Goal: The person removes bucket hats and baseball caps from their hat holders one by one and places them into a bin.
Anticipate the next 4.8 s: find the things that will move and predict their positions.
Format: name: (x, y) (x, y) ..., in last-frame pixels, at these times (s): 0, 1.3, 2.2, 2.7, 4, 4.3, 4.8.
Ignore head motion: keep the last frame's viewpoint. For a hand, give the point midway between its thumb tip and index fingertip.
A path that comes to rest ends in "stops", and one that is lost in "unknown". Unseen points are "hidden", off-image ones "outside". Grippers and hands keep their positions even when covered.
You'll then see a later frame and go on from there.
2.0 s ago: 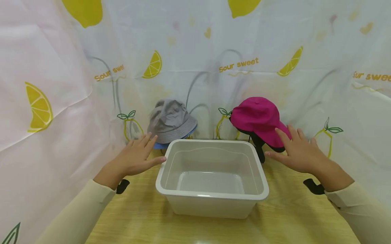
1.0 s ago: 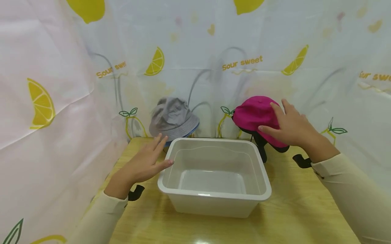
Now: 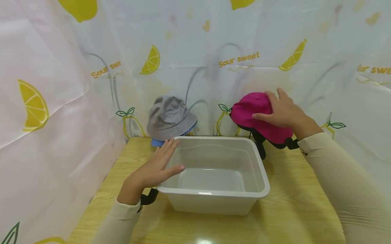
magenta baseball cap: (257, 115) (254, 116) (256, 113) (259, 104) (252, 110) (249, 111) (241, 120)
right hand: (257, 102) (249, 99) (257, 89) (262, 80) (251, 79) (248, 81) (236, 89)

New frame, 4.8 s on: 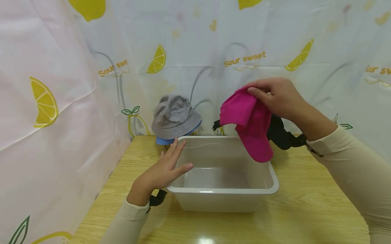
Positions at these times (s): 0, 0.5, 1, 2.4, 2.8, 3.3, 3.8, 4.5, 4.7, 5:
magenta baseball cap: (247, 119) (241, 133) (239, 145) (223, 153) (222, 161) (219, 169) (216, 174) (217, 179) stops
right hand: (243, 89) (233, 104) (224, 118) (213, 126) (211, 139) (207, 151) (202, 161) (197, 170) (201, 177) (205, 182)

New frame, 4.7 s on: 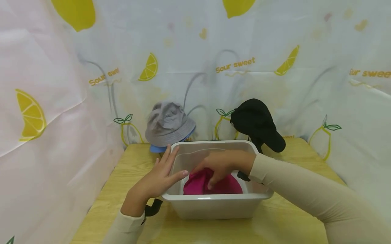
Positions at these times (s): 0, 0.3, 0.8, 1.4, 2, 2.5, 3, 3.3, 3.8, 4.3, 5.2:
magenta baseball cap: (212, 185) (211, 186) (208, 186) (203, 187) (203, 184) (204, 183) (203, 184) (213, 177) stops
right hand: (196, 183) (200, 188) (197, 190) (197, 195) (197, 197) (197, 198) (198, 194) (195, 187) (195, 169) (204, 151) (225, 120)

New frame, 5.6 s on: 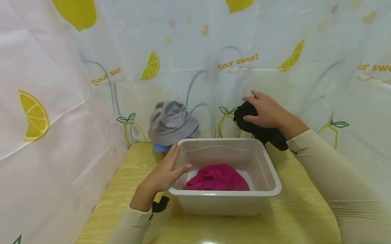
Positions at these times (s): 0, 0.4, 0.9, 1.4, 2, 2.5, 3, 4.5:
black baseball cap with white letter: (258, 124) (258, 124) (258, 124) (258, 124) (257, 121) (258, 121) (258, 121) (260, 107)
right hand: (241, 109) (247, 107) (249, 104) (249, 102) (251, 100) (253, 100) (254, 99) (263, 80)

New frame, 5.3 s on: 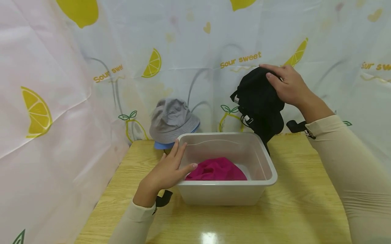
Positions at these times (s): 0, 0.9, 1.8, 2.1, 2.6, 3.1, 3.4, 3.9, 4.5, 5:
black baseball cap with white letter: (259, 96) (248, 101) (241, 112) (229, 125) (225, 135) (221, 143) (220, 145) (220, 154) (219, 163) (218, 168)
right hand: (262, 68) (248, 73) (231, 82) (221, 96) (212, 109) (207, 118) (205, 122) (202, 130) (199, 141) (197, 149)

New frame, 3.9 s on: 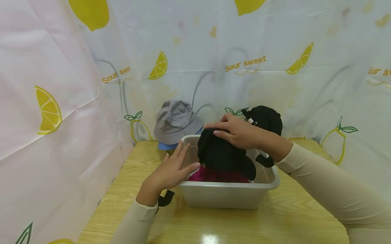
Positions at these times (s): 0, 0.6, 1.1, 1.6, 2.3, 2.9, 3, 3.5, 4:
black baseball cap with white letter: (224, 155) (223, 163) (221, 169) (220, 172) (222, 176) (222, 176) (222, 176) (221, 171) (221, 171)
right hand: (206, 131) (203, 141) (201, 149) (197, 157) (197, 168) (196, 170) (196, 170) (197, 157) (201, 144)

